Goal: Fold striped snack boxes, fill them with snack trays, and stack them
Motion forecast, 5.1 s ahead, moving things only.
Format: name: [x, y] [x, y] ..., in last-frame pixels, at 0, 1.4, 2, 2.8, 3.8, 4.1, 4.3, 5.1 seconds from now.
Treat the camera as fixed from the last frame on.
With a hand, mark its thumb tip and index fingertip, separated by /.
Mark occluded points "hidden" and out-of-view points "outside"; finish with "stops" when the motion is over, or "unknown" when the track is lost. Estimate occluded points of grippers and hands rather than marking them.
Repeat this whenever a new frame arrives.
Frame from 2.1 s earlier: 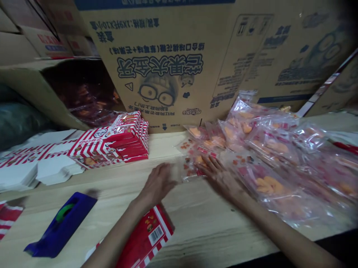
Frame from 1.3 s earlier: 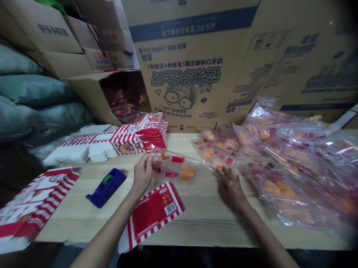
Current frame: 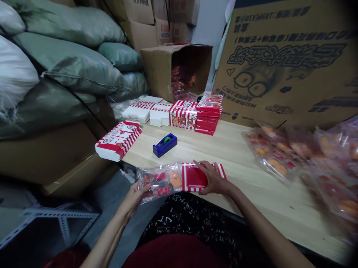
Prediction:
red striped snack box: [201, 177] [207, 181] [207, 183] [219, 188] [222, 182] [210, 214] [204, 221] [207, 221]
clear wrapped snack tray: [161, 181] [167, 170] [175, 169] [204, 161] hidden hidden hidden hidden
left hand: [154, 185]/[153, 179] [160, 162]/[162, 158] [169, 160]/[169, 155] [197, 162]/[200, 156] [213, 170]/[205, 149] [205, 185]/[209, 182] [202, 195]/[206, 194] [202, 195]/[207, 191]
right hand: [201, 192]/[194, 161] [202, 192]/[199, 163] [204, 195]/[201, 165] [211, 196]/[225, 168] [252, 184]/[243, 171] [230, 200]/[223, 191] [220, 199]/[215, 197] [226, 203]/[221, 197]

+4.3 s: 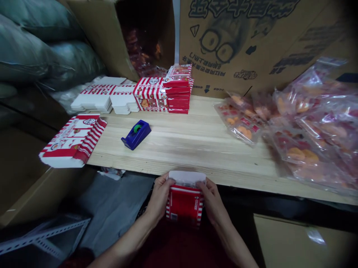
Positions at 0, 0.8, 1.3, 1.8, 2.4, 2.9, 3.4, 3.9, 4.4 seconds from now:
red striped snack box: [185, 202] [188, 200] [189, 196] stops
left hand: [179, 181]/[183, 177] [179, 180]/[184, 174] [179, 179]/[185, 178] [185, 178]/[192, 173] [185, 176]/[191, 176] [181, 176]/[190, 175] [180, 190]/[189, 176] [188, 187]/[198, 178] [196, 179]/[203, 178]
right hand: [196, 180]/[192, 178] [202, 182]/[197, 177] [207, 185]/[196, 181] [200, 183]/[194, 175] [199, 180]/[193, 175] [198, 180]/[190, 174] [201, 193]/[194, 173] [201, 191]/[196, 174] [200, 188]/[198, 172]

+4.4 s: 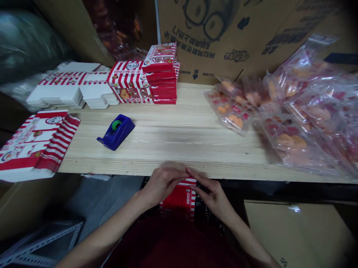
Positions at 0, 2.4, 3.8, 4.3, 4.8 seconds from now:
red striped snack box: [179, 198] hidden [196, 107] [189, 90] [190, 91]
left hand: [186, 178]/[194, 176] [98, 144]/[99, 147] [61, 136]/[26, 128] unknown

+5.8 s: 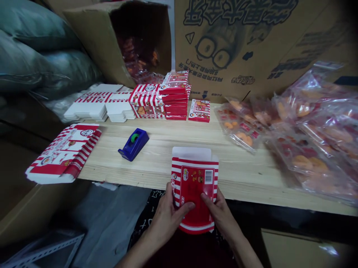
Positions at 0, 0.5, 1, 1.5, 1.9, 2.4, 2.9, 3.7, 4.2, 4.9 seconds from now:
red striped snack box: [194, 192] [197, 201] [190, 202] [192, 211] [192, 216] [195, 213] [197, 219] [196, 214] [199, 219] [196, 219]
left hand: [191, 201]/[185, 185] [189, 200]/[193, 199] [172, 178]/[172, 168] [176, 179]/[181, 179] [180, 182]/[181, 191] [186, 180]/[192, 174] [187, 189]/[194, 186] [189, 181]/[196, 178] [186, 201]/[197, 185] [131, 154]/[129, 149]
right hand: [203, 192]/[201, 180] [210, 209]/[202, 189] [196, 197]/[197, 188] [206, 195]/[207, 179] [211, 187]/[208, 190] [209, 186]/[204, 176] [216, 195]/[209, 190] [207, 185]/[199, 183] [214, 200]/[205, 188] [205, 200]/[199, 194]

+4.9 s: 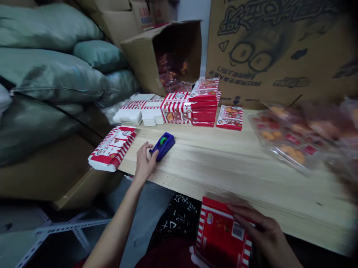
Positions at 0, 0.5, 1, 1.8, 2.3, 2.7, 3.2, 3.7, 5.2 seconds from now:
red striped snack box: [224, 234] [221, 218] [233, 181] [222, 176] [202, 180] [200, 175] [203, 174] [194, 183] [209, 180]
clear wrapped snack tray: [284, 144] [284, 144] [284, 144] [284, 144] [284, 144] [291, 133] [329, 153] [186, 167] [163, 185]
left hand: [161, 154]/[160, 150] [157, 147]/[155, 150] [153, 155]/[153, 158] [217, 166]/[213, 156] [214, 157]/[216, 154] [207, 152]/[208, 147] [228, 155]/[214, 133] [176, 168]/[176, 168] [162, 182]/[166, 178]
right hand: [236, 217]/[229, 208] [247, 206]/[241, 195] [259, 181]/[261, 167] [250, 185]/[245, 166] [244, 173]/[239, 164] [296, 156]/[292, 147] outside [224, 161]/[217, 152] [208, 196]/[193, 163]

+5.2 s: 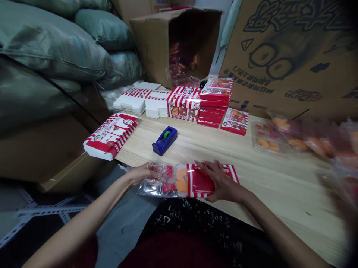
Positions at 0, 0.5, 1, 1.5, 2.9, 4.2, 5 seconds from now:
red striped snack box: [211, 181] [216, 185] [218, 188] [219, 186] [208, 223] [212, 233] [211, 231]
clear wrapped snack tray: [165, 180] [171, 178] [173, 178] [183, 170] hidden hidden hidden
left hand: [164, 177]/[167, 173] [170, 174]/[171, 171] [174, 174]/[176, 171] [180, 165]/[180, 158] unknown
right hand: [207, 196]/[196, 162] [208, 200]/[202, 164] [209, 202]/[202, 166] [209, 195]/[207, 162] [225, 214]/[220, 205] [234, 216]/[229, 209] [229, 217]/[222, 208]

